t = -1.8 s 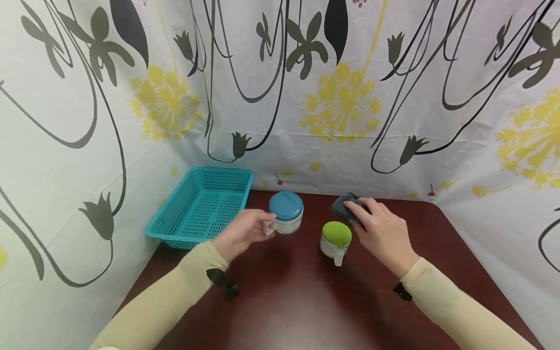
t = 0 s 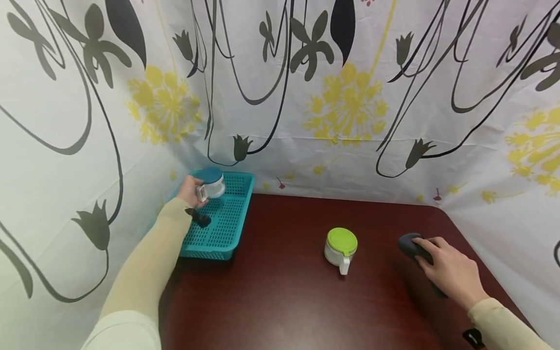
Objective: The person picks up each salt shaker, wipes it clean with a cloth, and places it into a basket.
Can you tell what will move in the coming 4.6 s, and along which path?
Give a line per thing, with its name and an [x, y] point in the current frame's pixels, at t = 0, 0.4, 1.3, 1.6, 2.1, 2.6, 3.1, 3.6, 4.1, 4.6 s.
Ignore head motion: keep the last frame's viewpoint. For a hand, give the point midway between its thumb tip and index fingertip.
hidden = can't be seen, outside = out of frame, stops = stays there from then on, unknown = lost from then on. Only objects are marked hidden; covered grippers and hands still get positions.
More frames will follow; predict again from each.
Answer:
salt shaker with blue lid: [211, 183] [212, 192] [205, 197] stops
dark gray cloth: [415, 249] [419, 261] [415, 268] [416, 268] [416, 269] [416, 268] [414, 268] [410, 269] [407, 269] [405, 269]
left hand: [206, 181] [208, 197] [201, 198] [198, 186] [221, 180] [269, 199] [318, 241] [343, 261] [349, 257] [350, 262]
right hand: [421, 251] [423, 261] [421, 268] [422, 269] [423, 270] [423, 269] [421, 269] [416, 269] [412, 270] [410, 270]

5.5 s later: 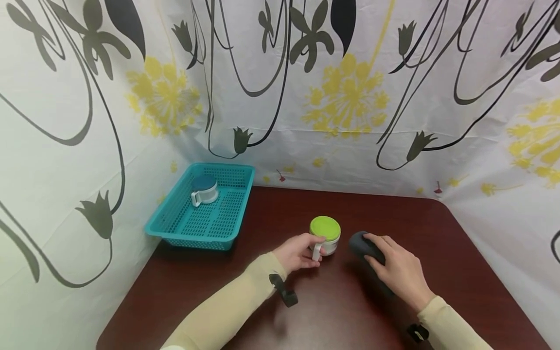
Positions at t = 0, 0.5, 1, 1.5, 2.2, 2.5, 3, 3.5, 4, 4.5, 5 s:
salt shaker with green lid: [325, 235] [312, 234] [311, 231] [311, 230] [309, 233] [310, 233] [311, 236] [314, 238] [316, 241] [315, 238] [315, 236]
dark gray cloth: [365, 247] [341, 241] [332, 241] [329, 246] [329, 240] [329, 241] [332, 245] [336, 246] [343, 232] stops
left hand: [331, 243] [321, 241] [318, 238] [315, 237] [314, 240] [313, 240] [310, 244] [309, 247] [311, 250] [314, 247] [315, 245]
right hand: [370, 248] [346, 243] [337, 245] [334, 251] [335, 244] [335, 245] [339, 246] [343, 247] [348, 234] [347, 227] [344, 229]

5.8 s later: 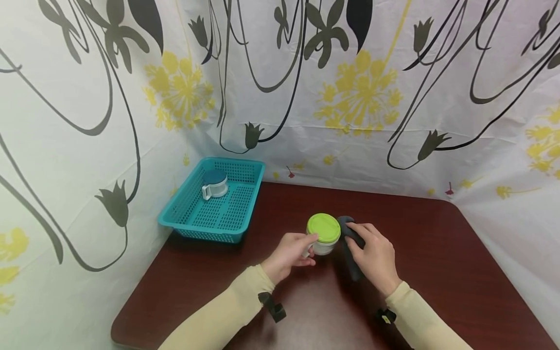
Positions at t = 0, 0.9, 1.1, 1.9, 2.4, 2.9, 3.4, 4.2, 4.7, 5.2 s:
salt shaker with green lid: [323, 233] [325, 241] [326, 240] [327, 239] [327, 244] [329, 247] [332, 253] [332, 257] [333, 261] [332, 265]
dark gray cloth: [349, 232] [348, 225] [347, 226] [351, 238] [350, 234] [347, 225] [352, 239] [346, 232] [346, 235] [350, 248]
left hand: [322, 242] [320, 250] [320, 250] [320, 246] [320, 252] [320, 253] [322, 254] [321, 256] [325, 260] [323, 262]
right hand: [352, 232] [353, 226] [351, 228] [351, 233] [353, 230] [351, 226] [347, 236] [350, 232] [350, 236] [340, 247]

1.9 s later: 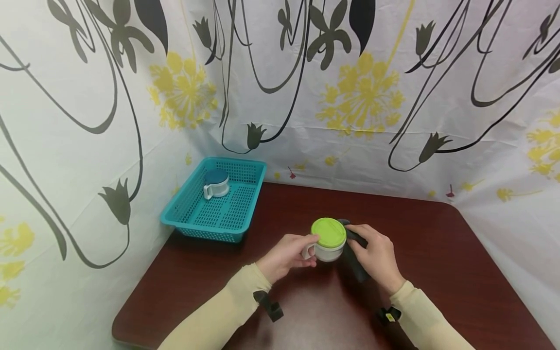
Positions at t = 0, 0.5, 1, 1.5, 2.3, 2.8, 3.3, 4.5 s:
salt shaker with green lid: [328, 239] [328, 244] [330, 247] [333, 254] [333, 257] [334, 261] [333, 265] [335, 273]
dark gray cloth: [352, 239] [351, 234] [348, 225] [352, 240] [347, 233] [347, 236] [351, 248] [340, 242]
left hand: [321, 247] [321, 252] [321, 253] [323, 255] [322, 256] [325, 260] [324, 262] [326, 267]
right hand: [352, 234] [354, 231] [352, 227] [348, 237] [351, 233] [351, 237] [341, 248] [345, 244]

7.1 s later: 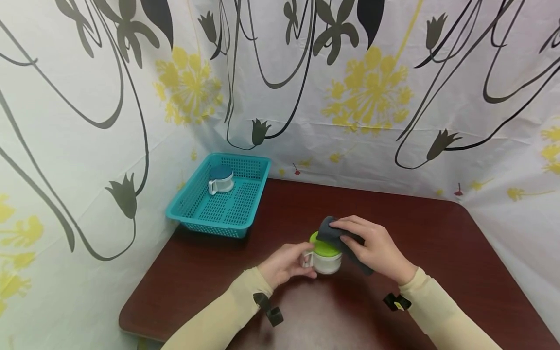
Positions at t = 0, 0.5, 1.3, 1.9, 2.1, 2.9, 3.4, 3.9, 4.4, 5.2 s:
dark gray cloth: [335, 233] [326, 244] [321, 244] [339, 230] [337, 230] [321, 238] [331, 227] [335, 226] [327, 230] [324, 231]
right hand: [342, 233] [333, 242] [328, 251] [346, 236] [343, 237] [326, 243] [335, 233] [340, 230] [330, 234] [331, 233]

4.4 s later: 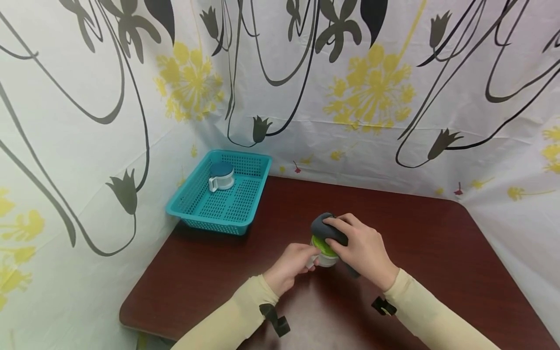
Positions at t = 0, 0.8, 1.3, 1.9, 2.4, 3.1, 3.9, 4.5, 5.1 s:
salt shaker with green lid: [326, 249] [327, 252] [330, 252] [329, 250] [331, 247] [334, 237] [330, 242] [331, 232] [322, 214]
dark gray cloth: [327, 228] [325, 229] [335, 222] [322, 222] [324, 217] [338, 207] [327, 215] [341, 201] [365, 202]
left hand: [327, 255] [327, 257] [327, 259] [330, 252] [334, 246] [332, 242] [332, 242] [328, 238] [315, 218]
right hand: [331, 233] [332, 231] [339, 224] [326, 224] [328, 220] [342, 209] [331, 218] [346, 205] [370, 202]

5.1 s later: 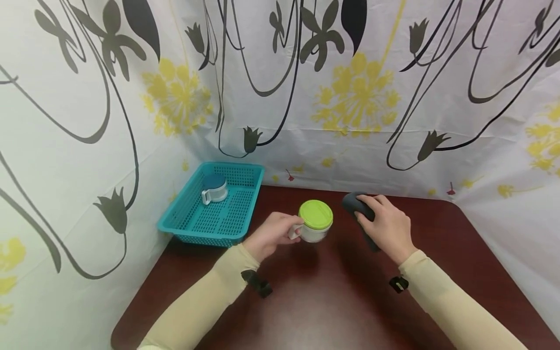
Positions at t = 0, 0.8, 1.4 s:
salt shaker with green lid: [315, 221] [269, 186] [239, 178]
dark gray cloth: [357, 207] [388, 223] [411, 246]
left hand: [308, 226] [263, 185] [234, 175]
right hand: [362, 207] [393, 224] [417, 246]

